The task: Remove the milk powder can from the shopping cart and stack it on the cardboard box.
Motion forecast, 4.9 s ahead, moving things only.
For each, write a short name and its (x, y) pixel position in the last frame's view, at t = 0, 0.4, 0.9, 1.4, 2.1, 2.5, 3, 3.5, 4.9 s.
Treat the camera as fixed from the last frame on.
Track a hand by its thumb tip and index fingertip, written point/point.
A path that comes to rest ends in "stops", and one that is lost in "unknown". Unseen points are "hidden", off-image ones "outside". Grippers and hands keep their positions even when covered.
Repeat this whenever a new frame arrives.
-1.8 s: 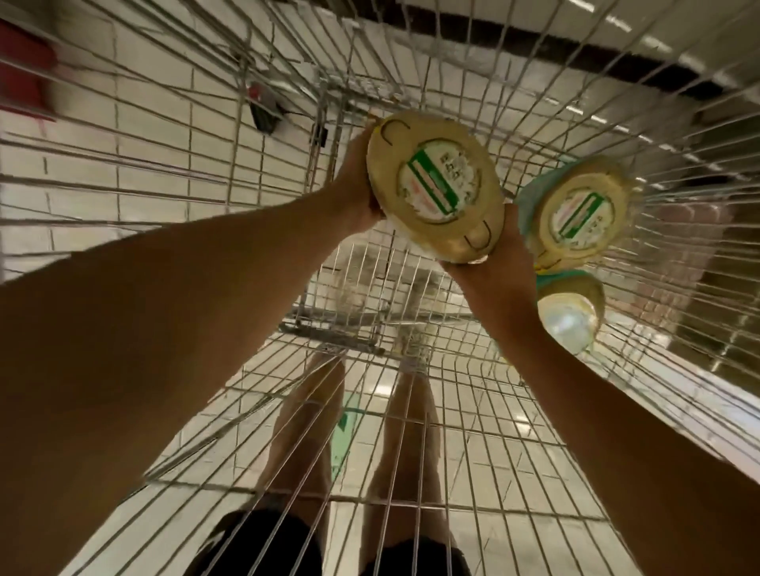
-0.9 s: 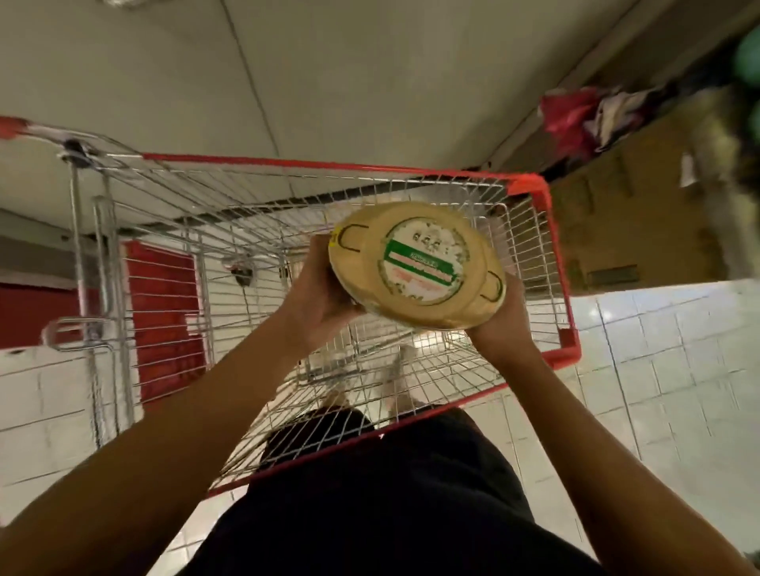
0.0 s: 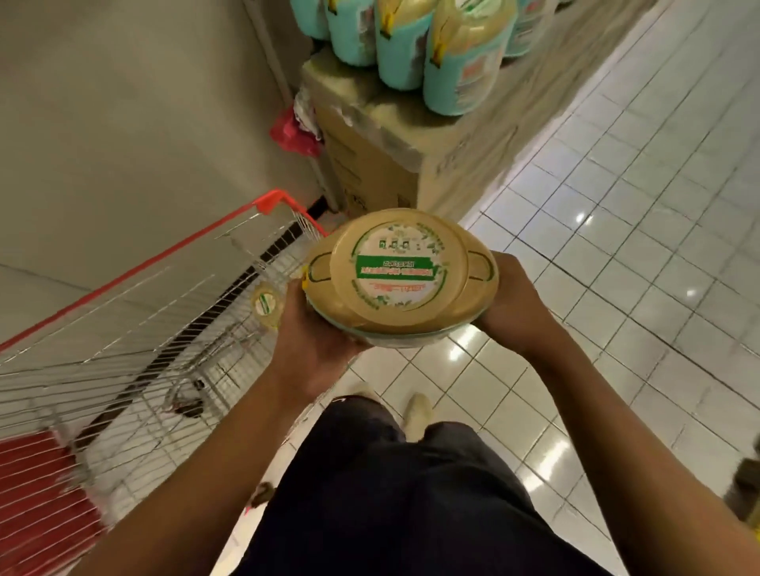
teal can with gold lid: (400, 278) (480, 215) (467, 58) outside outside outside outside outside outside
left hand: (319, 270)/(361, 274) (408, 199)/(448, 214) (445, 3)/(434, 54) outside/(409, 11) outside outside outside outside (431, 229)/(447, 224)
right hand: (433, 285)/(431, 271) (538, 216)/(555, 190) (529, 28)/outside outside outside outside outside outside (525, 167)/(517, 176)

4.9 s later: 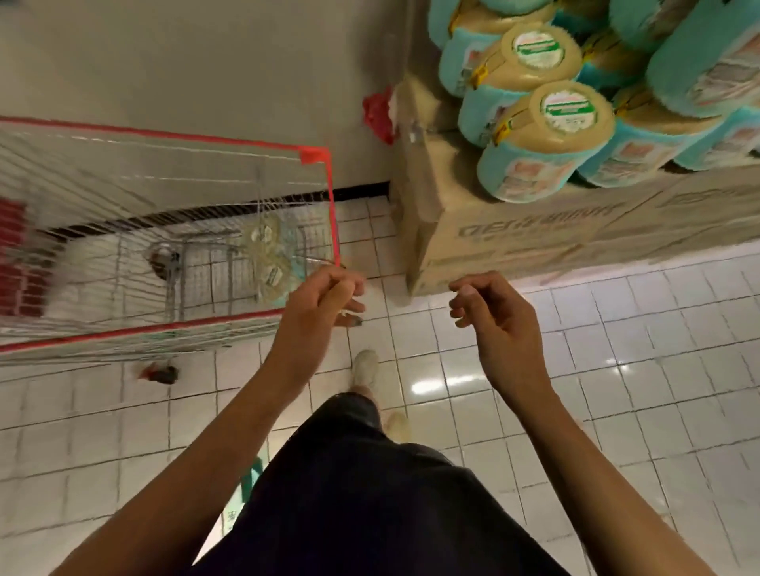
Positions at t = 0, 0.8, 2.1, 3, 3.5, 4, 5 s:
teal can with gold lid: (278, 278) (278, 278) (266, 288) (107, 178) (139, 167) (319, 229) (531, 19)
left hand: (345, 278)/(363, 284) (50, 315)/(67, 314) (250, 282)/(269, 292) (90, 191)/(109, 185) (103, 153)/(145, 174) (269, 192)/(304, 223) (449, 18)/(475, 38)
right hand: (465, 287)/(454, 290) (139, 269)/(127, 275) (261, 252)/(273, 254) (131, 128)/(121, 149) (177, 127)/(125, 129) (376, 237)/(368, 207) outside

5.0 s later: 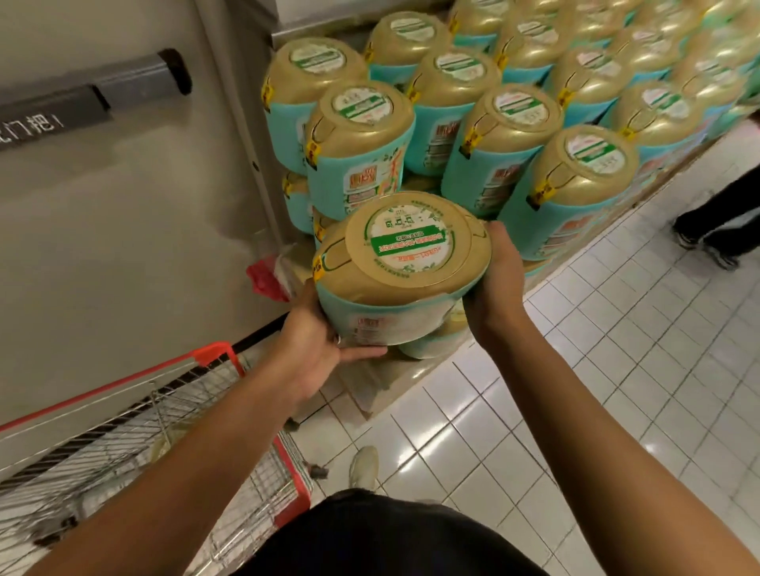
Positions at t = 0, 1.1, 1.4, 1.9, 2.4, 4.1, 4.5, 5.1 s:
teal can with gold lid: (400, 267) (415, 193) stops
teal can with gold lid: (172, 442) (172, 442) (172, 442) (172, 442) (172, 442) hidden (163, 422) (56, 453)
left hand: (324, 276)/(352, 272) (340, 216)/(367, 222) (340, 216)/(364, 225) (362, 279)/(375, 277) (351, 411)/(372, 419) (125, 476)/(140, 479) (126, 447)/(148, 439) outside/(35, 454)
right hand: (473, 225)/(466, 242) (453, 223)/(467, 201) (455, 226)/(459, 205) (466, 272)/(458, 259) (456, 426)/(435, 415) unknown

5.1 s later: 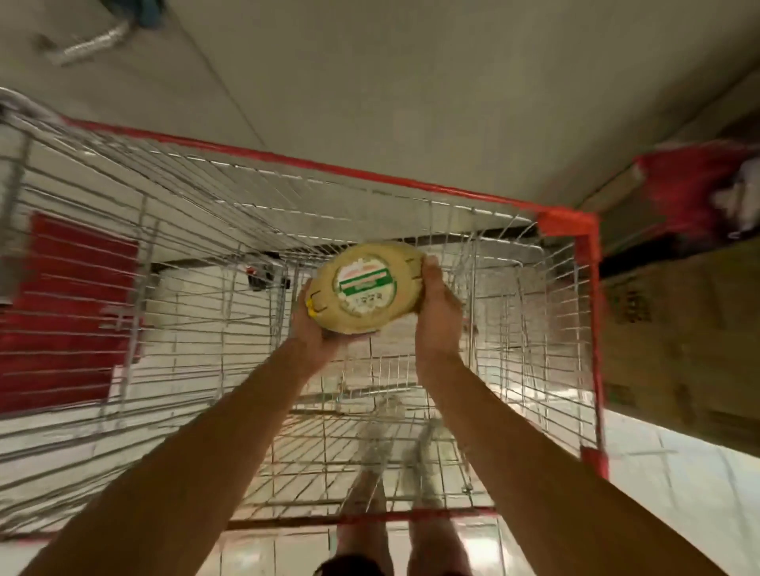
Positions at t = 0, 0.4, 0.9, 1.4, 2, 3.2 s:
teal can with gold lid: (365, 289) (446, 335) outside outside hidden outside
left hand: (320, 277)/(357, 282) (350, 305)/(427, 322) outside unknown
right hand: (431, 265)/(402, 286) outside/(612, 403) unknown

